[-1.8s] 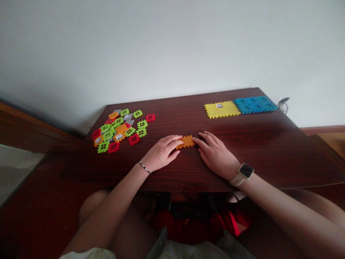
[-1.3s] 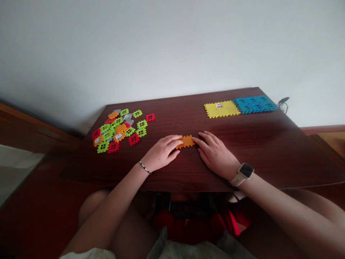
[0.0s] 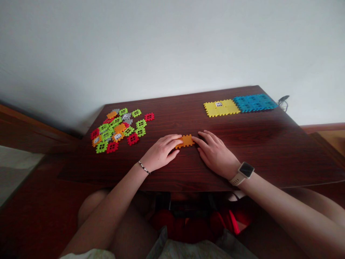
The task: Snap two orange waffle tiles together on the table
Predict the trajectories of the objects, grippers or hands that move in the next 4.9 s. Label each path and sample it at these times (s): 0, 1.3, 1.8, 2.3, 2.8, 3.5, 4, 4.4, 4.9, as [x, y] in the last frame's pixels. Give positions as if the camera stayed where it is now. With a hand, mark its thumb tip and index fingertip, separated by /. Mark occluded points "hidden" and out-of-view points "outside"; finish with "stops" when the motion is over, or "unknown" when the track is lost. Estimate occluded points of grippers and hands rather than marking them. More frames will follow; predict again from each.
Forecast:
left hand: [177, 150]/[184, 144] [177, 150]/[184, 144] [177, 150]/[184, 144] [177, 150]/[184, 143] [177, 150]/[184, 144] [177, 150]/[184, 144] [177, 150]/[184, 143] [177, 150]/[184, 143] [144, 132]/[145, 126]

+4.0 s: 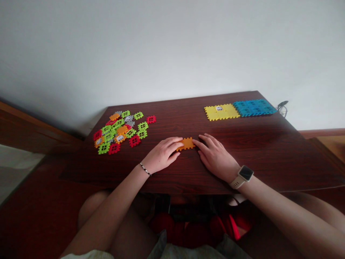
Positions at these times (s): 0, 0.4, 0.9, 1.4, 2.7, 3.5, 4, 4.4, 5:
single orange waffle tile: [122, 130] [122, 130] [122, 130] [125, 130] [147, 130] [181, 138] [193, 150] [200, 141] [205, 138]
left hand: [178, 153]/[185, 146] [178, 153]/[185, 146] [145, 134]/[147, 128] [128, 131]/[127, 127] [152, 133]/[150, 119] [182, 143]/[189, 127] [192, 156]/[204, 143] [190, 151]/[191, 133] [189, 150]/[192, 139]
right hand: [200, 151]/[193, 141] [200, 151]/[193, 141] [200, 151]/[193, 141] [200, 151]/[194, 141] [200, 151]/[194, 141] [200, 151]/[193, 141] [198, 151]/[196, 133] [204, 141]/[204, 135] [209, 137]/[210, 132]

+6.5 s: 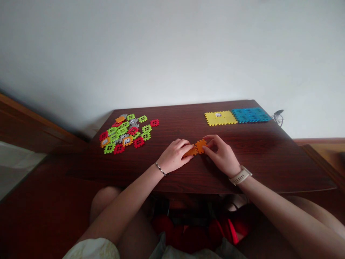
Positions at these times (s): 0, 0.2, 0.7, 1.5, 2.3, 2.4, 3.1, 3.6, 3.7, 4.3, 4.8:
right hand: [203, 146]/[204, 140] [202, 147]/[204, 140] [202, 147]/[204, 141] [204, 147]/[203, 143] [203, 149]/[201, 144] stops

